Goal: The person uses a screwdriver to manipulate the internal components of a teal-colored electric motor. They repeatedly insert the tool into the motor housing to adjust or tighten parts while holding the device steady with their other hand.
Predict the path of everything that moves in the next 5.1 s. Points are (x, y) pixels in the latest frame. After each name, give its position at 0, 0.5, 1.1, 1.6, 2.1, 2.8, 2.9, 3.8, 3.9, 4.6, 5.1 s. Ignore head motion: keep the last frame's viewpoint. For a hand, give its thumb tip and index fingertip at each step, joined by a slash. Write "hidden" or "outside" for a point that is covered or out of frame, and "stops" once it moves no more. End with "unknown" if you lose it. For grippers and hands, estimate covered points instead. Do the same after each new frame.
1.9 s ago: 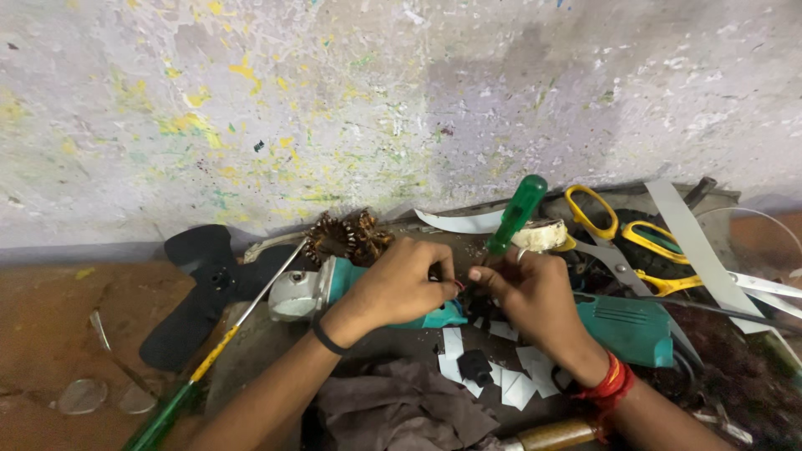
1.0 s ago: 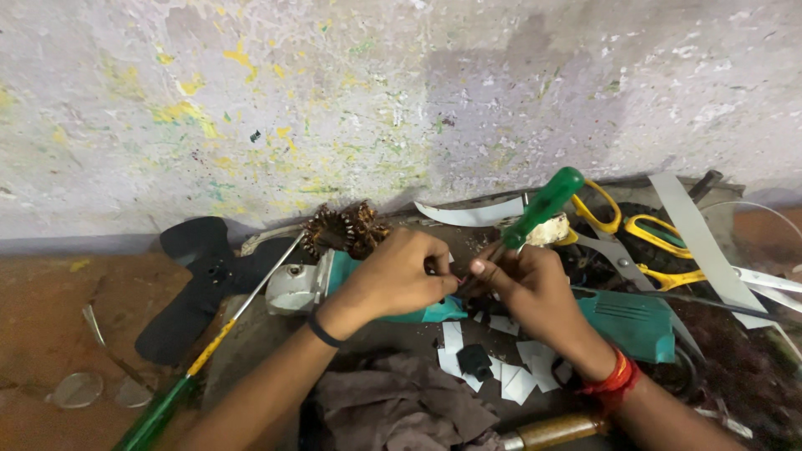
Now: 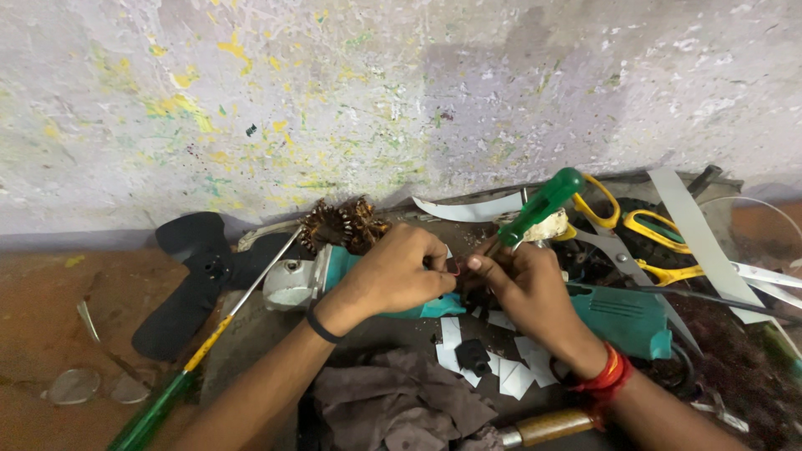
small green-handled screwdriver: (519, 227) (516, 231) (516, 235) (514, 235) (509, 238) (510, 230) (511, 231) (496, 222) (495, 233) (502, 235) (530, 214)
right hand: (474, 261)/(479, 272) (471, 264)/(473, 265) (471, 267)/(473, 269) (473, 267)/(477, 266) (468, 274)/(471, 267) (473, 265)/(486, 269) (472, 264)/(482, 270) (473, 273)/(477, 270) (473, 274)/(476, 271) (477, 279)/(479, 277) (492, 259)/(484, 261)

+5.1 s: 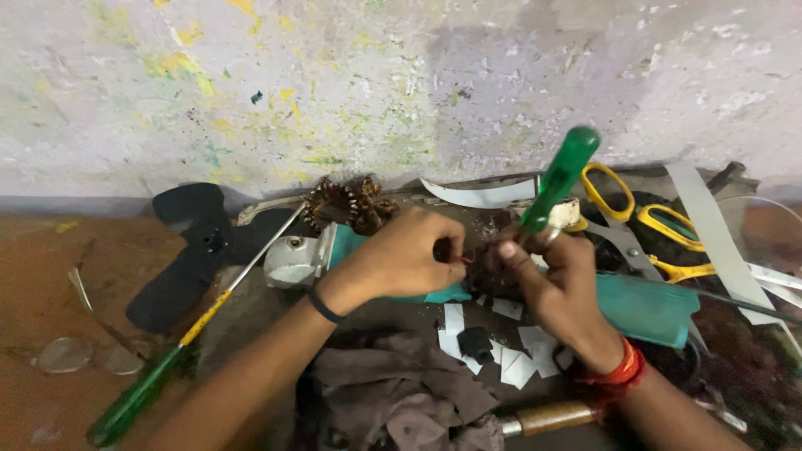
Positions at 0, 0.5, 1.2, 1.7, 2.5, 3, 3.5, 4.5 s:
small green-handled screwdriver: (546, 200) (454, 366) (411, 376) (363, 379) (392, 359) stops
left hand: (459, 272)/(451, 259) (457, 254)/(456, 245) (460, 262)/(471, 249) (460, 278)/(471, 269) (462, 285)/(456, 261) (466, 290)/(463, 269) (456, 250)/(468, 240) (452, 277)/(459, 269)
right hand: (504, 245)/(495, 247) (509, 375)/(497, 369) (467, 399)/(455, 396) (429, 411)/(384, 359) (498, 276)/(483, 255) (510, 276)/(488, 259) (502, 279)/(485, 261) (513, 283)/(473, 262)

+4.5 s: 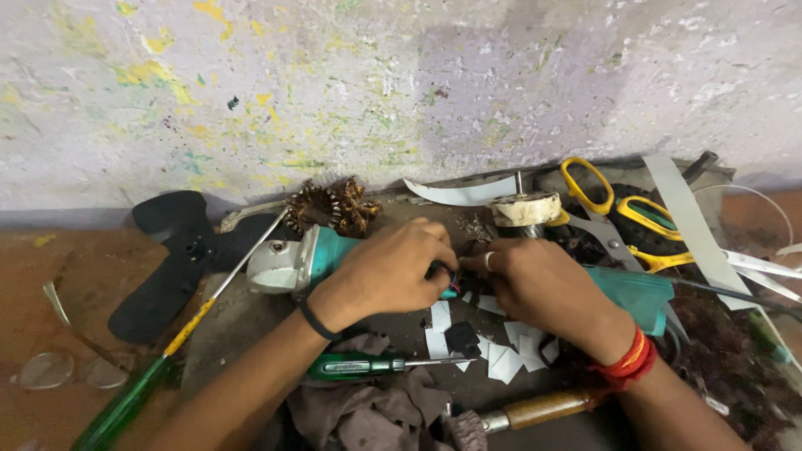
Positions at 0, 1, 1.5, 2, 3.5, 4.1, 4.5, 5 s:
small black plastic cover: (461, 337) (461, 337) (461, 333) (461, 329) (434, 260) (432, 259) (442, 258) (445, 259)
left hand: (441, 279)/(448, 271) (454, 282)/(461, 259) (425, 300)/(457, 262) (434, 237)/(452, 216) (436, 228)/(452, 213) (434, 229)/(450, 213) (431, 258)/(449, 232) (436, 257)/(452, 227)
right hand: (501, 283)/(461, 263) (480, 271)/(480, 263) (452, 323)/(449, 310) (460, 348)/(474, 334) (444, 279)/(441, 249) (442, 274)/(442, 244) (457, 273)/(446, 246) (465, 259)/(456, 251)

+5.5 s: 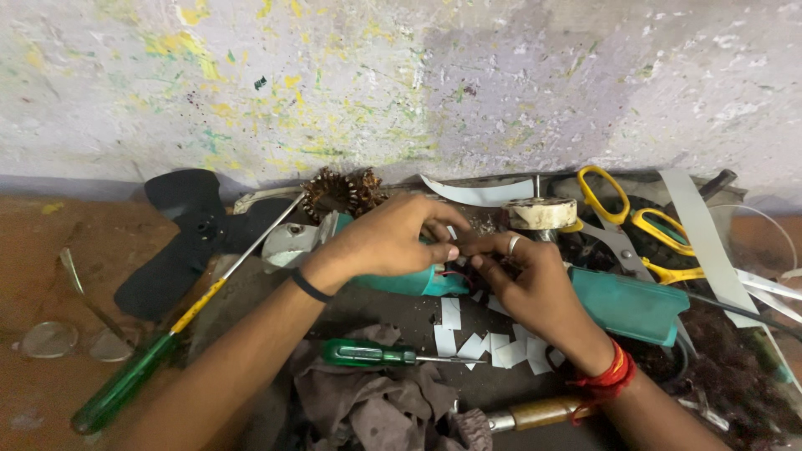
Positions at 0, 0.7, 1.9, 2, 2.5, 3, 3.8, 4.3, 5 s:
small black plastic cover: (460, 256) (454, 255) (444, 265) (443, 265) (439, 264) (440, 265) (440, 265) stops
left hand: (451, 256)/(464, 230) (450, 270)/(466, 219) (438, 254)/(433, 243) (437, 252)/(431, 242) (410, 294)/(414, 250) (414, 290)/(414, 239) (411, 291)/(416, 244) stops
right hand: (478, 262)/(468, 249) (472, 269)/(463, 253) (458, 276)/(451, 258) (455, 278)/(450, 258) (446, 278)/(437, 259) (449, 279)/(442, 259) (455, 281)/(434, 253) (445, 284)/(435, 253) (459, 349)/(455, 342)

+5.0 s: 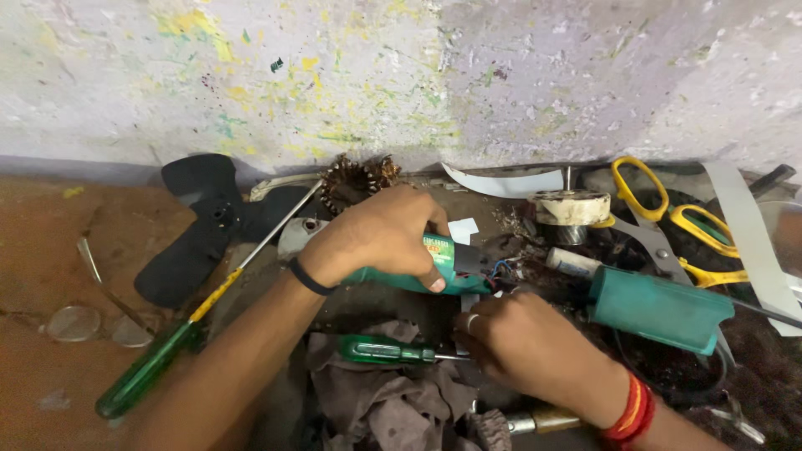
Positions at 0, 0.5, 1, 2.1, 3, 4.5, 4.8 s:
left hand: (431, 291)/(437, 238) (470, 278)/(473, 236) (471, 264)/(467, 245) (462, 260)/(463, 244) (463, 261)/(465, 246) (462, 267)/(468, 244) (465, 281)/(469, 255)
right hand: (478, 347)/(474, 339) (469, 348)/(472, 330) (510, 254)/(500, 240) (495, 264)/(488, 249) (490, 260)/(489, 246) (494, 261)/(495, 228) (487, 270)/(488, 241)

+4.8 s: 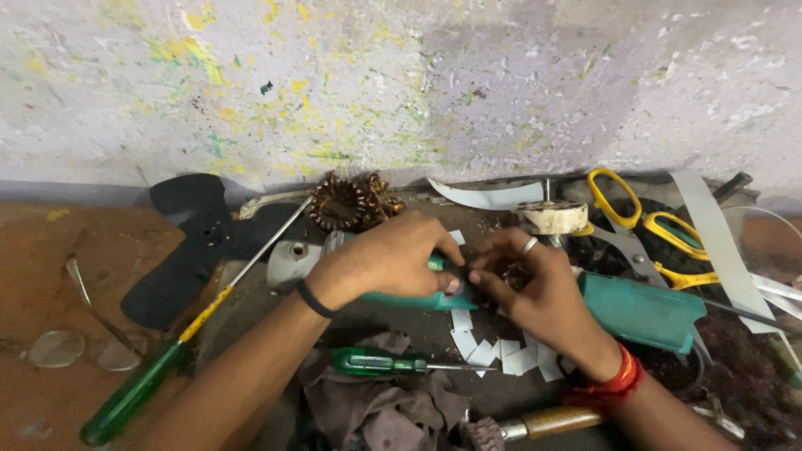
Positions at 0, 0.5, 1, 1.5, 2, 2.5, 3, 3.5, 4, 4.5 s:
left hand: (454, 290)/(457, 265) (451, 293)/(451, 266) (450, 293)/(458, 271) (451, 293)/(457, 269) (450, 292)/(458, 274) (451, 289)/(455, 265) (449, 288)/(453, 264) (442, 272)/(453, 266) (441, 268)/(449, 261) (450, 253)/(464, 246)
right hand: (475, 279)/(475, 252) (483, 290)/(472, 275) (478, 295)/(471, 279) (479, 300)/(471, 285) (475, 297)/(478, 285) (474, 296)/(464, 260) (470, 293)/(461, 256) (472, 292)/(462, 256) (470, 289)/(465, 252) (415, 397)/(388, 353)

